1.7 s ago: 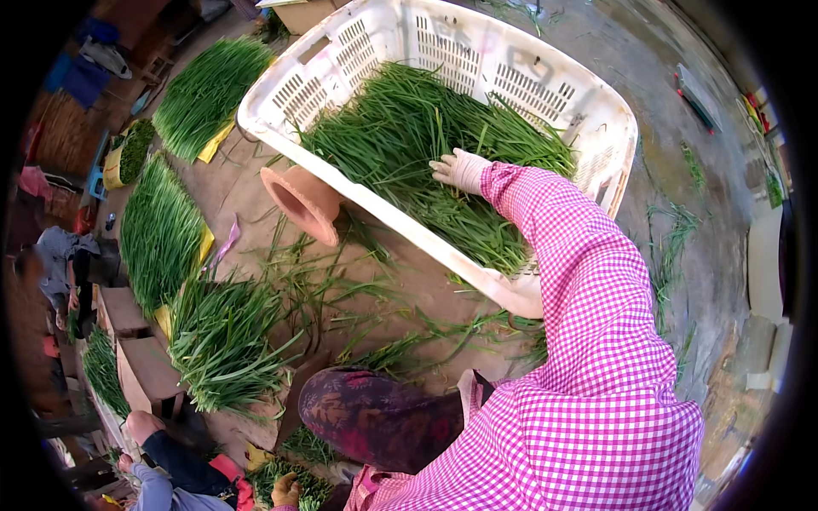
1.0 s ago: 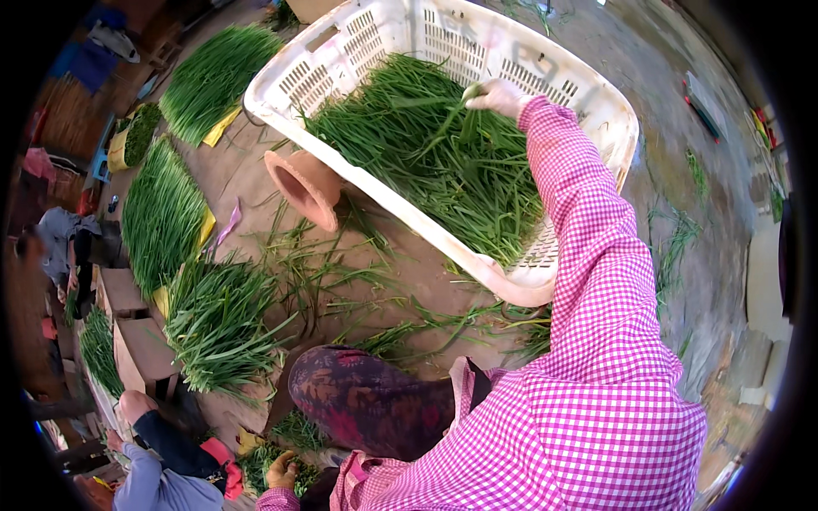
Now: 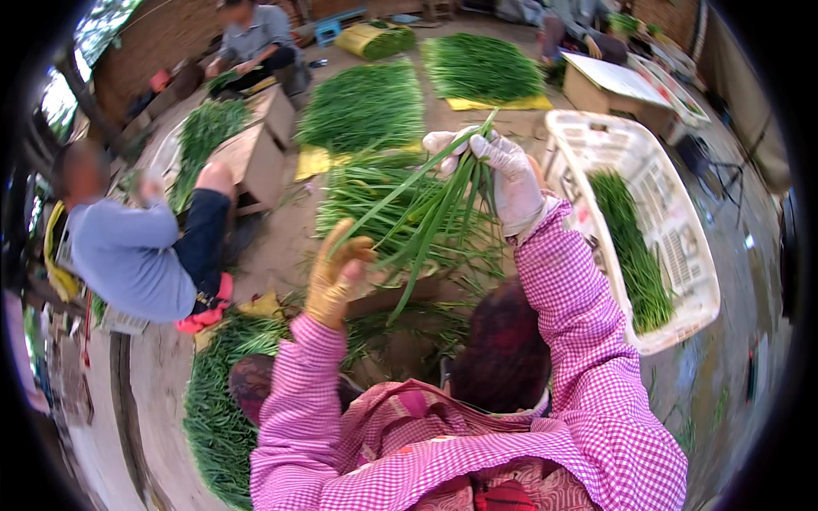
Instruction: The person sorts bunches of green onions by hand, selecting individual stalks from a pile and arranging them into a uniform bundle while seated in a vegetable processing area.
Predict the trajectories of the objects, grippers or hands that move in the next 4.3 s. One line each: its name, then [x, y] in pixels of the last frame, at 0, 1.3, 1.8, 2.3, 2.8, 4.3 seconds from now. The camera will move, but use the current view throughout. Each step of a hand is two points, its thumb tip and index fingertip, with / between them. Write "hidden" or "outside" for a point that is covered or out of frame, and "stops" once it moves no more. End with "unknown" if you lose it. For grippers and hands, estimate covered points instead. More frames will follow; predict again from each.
small bunch of green onions: [441, 198] [354, 299] [342, 310] [339, 312] [352, 312] [335, 306]
left hand: [360, 262]/[350, 222] [366, 310]/[375, 304] [334, 303]/[360, 301] [342, 305]/[357, 302] [363, 308]/[379, 308] [341, 308]/[354, 311]
right hand: [481, 139]/[455, 143] [351, 242]/[341, 242] [369, 260]/[368, 241] [396, 240]/[407, 231] [349, 274]/[353, 272] [371, 249]/[365, 263]

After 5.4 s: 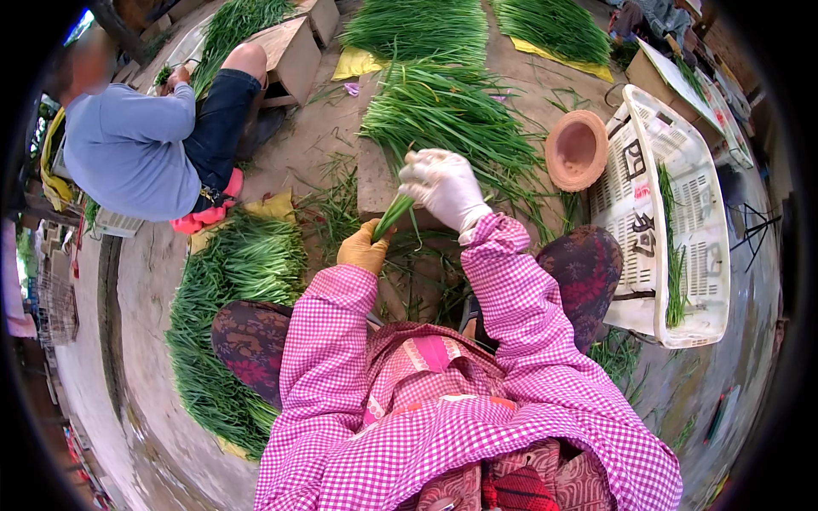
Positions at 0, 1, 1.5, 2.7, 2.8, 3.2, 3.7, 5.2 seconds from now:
small bunch of green onions: [391, 217] [335, 239] [333, 240] [327, 248] [326, 249] [323, 246] [320, 248] [304, 241]
left hand: [392, 228]/[388, 226] [296, 216]/[313, 200] [296, 211]/[312, 200] [288, 226]/[304, 207] [286, 226]/[300, 206] [299, 220]/[313, 204] [295, 225]/[308, 208] [260, 225]/[272, 210]
right hand: [404, 187]/[407, 175] [386, 212]/[389, 206] [385, 208]/[389, 208] [382, 204]/[388, 222] [365, 242]/[377, 232] [360, 255]/[370, 254] [358, 266]/[360, 239] [367, 247]/[375, 247]

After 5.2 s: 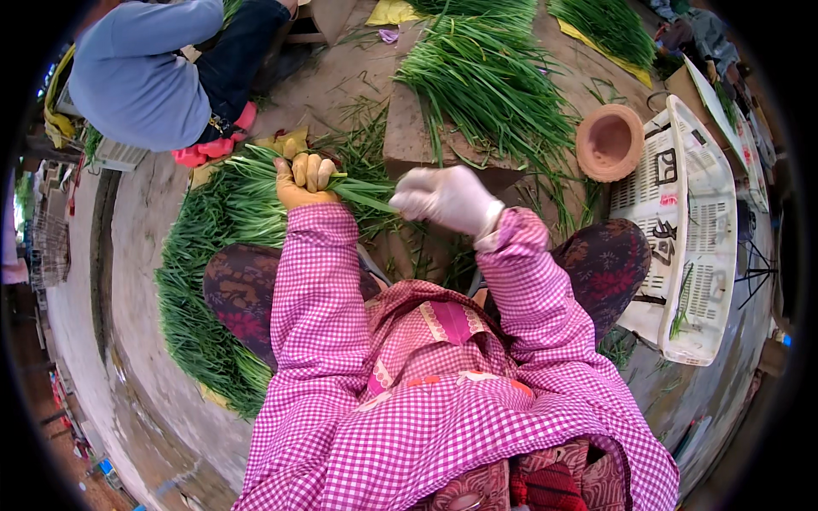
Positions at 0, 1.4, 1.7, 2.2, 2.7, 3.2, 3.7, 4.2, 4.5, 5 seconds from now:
small bunch of green onions: [320, 181] [367, 148] [375, 160] [317, 181] [301, 188] [166, 271] [186, 318] hidden hidden hidden
yellow-tipped green onion leaf: hidden [435, 132] [494, 116] [472, 138] [450, 160] [429, 181] hidden hidden hidden hidden
left hand: [272, 159]/[289, 143] [387, 155]/[405, 143] [377, 169]/[388, 162] [278, 146]/[294, 127] [241, 160]/[252, 135] [125, 259]/[124, 235] [175, 303]/[177, 304] [172, 327]/[173, 320] [178, 320]/[177, 315] [175, 306]/[175, 306]
right hand: [396, 194]/[401, 196] [469, 136]/[481, 141] [560, 114]/[567, 120] [477, 159]/[480, 146] [415, 206]/[420, 207] [441, 134]/[429, 143] [398, 221]/[394, 232] [392, 236]/[389, 246] [389, 239]/[386, 250] [396, 244]/[393, 253]

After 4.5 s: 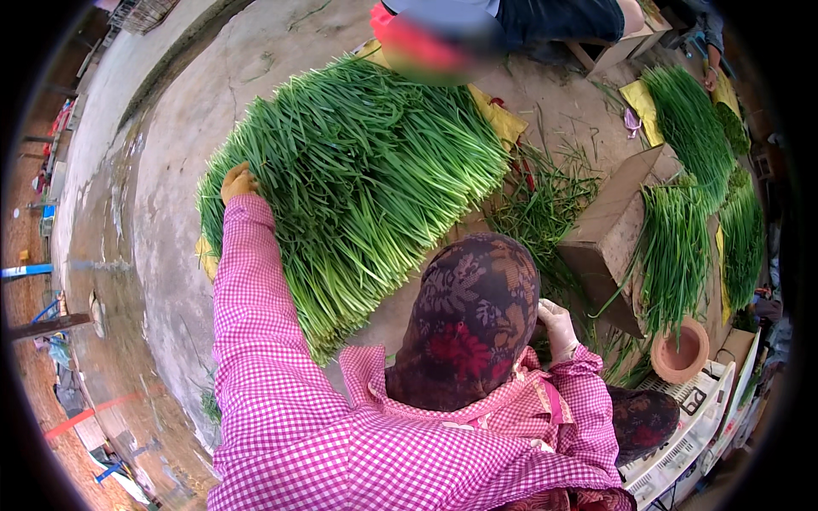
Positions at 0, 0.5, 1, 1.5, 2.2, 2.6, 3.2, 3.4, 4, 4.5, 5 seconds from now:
large bunch of green onions: hidden hidden hidden hidden hidden hidden hidden hidden hidden [669, 257] [651, 259]
yellow-tipped green onion leaf: hidden hidden hidden hidden [737, 341] [657, 281] [571, 268] [561, 265] hidden hidden hidden
single green onion stalk: hidden hidden [217, 128] [639, 240] [645, 330] [411, 211] [232, 146] hidden hidden hidden hidden
left hand: [245, 171]/[246, 164] [253, 153]/[251, 152] [202, 122]/[208, 116] [656, 276]/[651, 262] [634, 316]/[650, 308] [388, 78]/[417, 84] [199, 121]/[208, 125] [206, 152]/[194, 155] [288, 173]/[282, 157] [397, 87]/[401, 78] [629, 222]/[612, 213]
right hand: [538, 302]/[525, 305] [536, 307]/[524, 309] [561, 276]/[548, 276] [597, 260]/[613, 222] [719, 340]/[717, 317] [646, 288]/[628, 279] [565, 285]/[550, 285] [555, 287]/[541, 286] [545, 299]/[549, 278] [659, 247]/[681, 236] [641, 248]/[653, 240]

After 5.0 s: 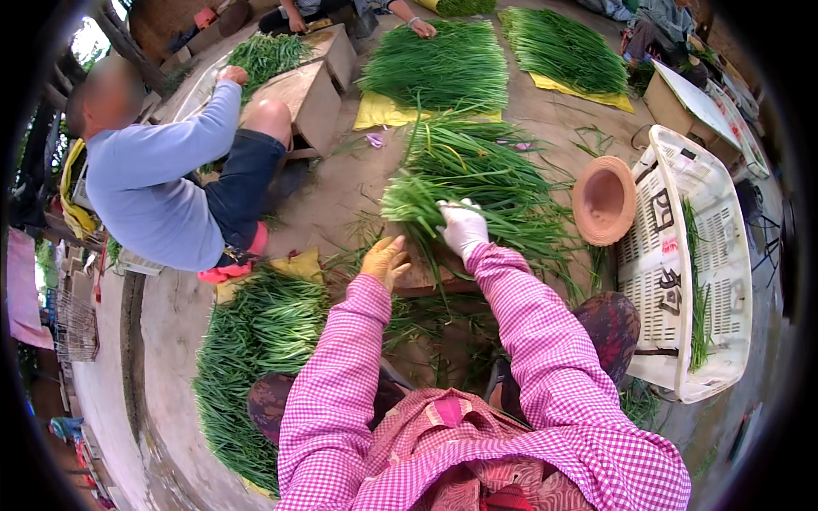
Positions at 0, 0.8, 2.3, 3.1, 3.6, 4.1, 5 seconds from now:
large bunch of green onions: [460, 217] [436, 226] [424, 260] [416, 282] [355, 252] [439, 255] [412, 130]
left hand: [397, 235]/[395, 237] [408, 231]/[400, 239] [412, 240]/[411, 237] [393, 249]/[401, 240] [309, 241]/[320, 224] [385, 302]/[376, 268] [429, 219]/[411, 171]
right hand: [442, 224]/[442, 207] [429, 181]/[431, 170] [430, 240]/[428, 235] [427, 260]/[418, 248] [405, 294]/[403, 293] [477, 240]/[440, 225] [401, 196]/[412, 146]

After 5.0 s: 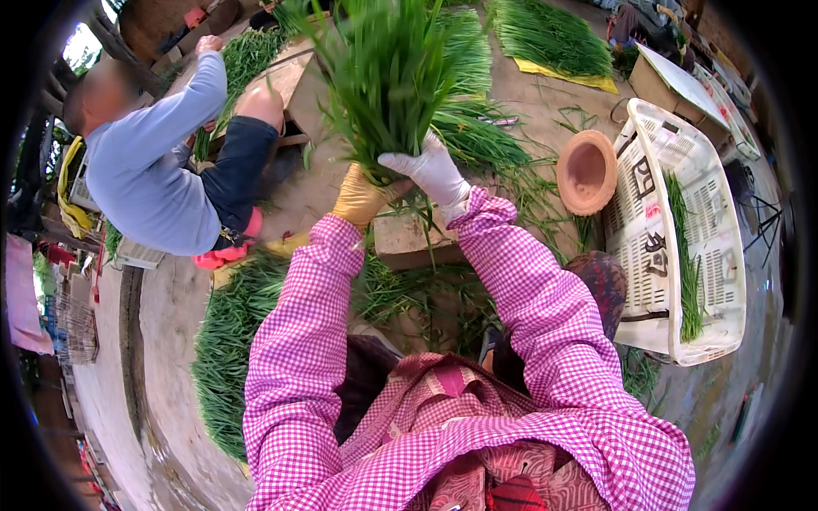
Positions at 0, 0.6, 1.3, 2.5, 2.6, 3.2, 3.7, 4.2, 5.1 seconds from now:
large bunch of green onions: [387, 102] [395, 130] [314, 178] [284, 238] [289, 234] [281, 231] [286, 232] [297, 232] [303, 224]
left hand: [407, 181]/[389, 141] [417, 167]/[415, 145] [295, 152]/[297, 145] [247, 199]/[256, 199] [257, 198]/[266, 197] [229, 206]/[245, 206] [230, 208]/[247, 205] [234, 207]/[251, 205] [251, 196]/[263, 191]
right hand: [379, 159]/[388, 117] [385, 166]/[387, 135] [416, 215]/[403, 194] [402, 230]/[393, 245] [414, 219]/[402, 238] [444, 207]/[441, 204] [428, 212]/[422, 222] [434, 197]/[421, 197] [383, 232]/[386, 212]

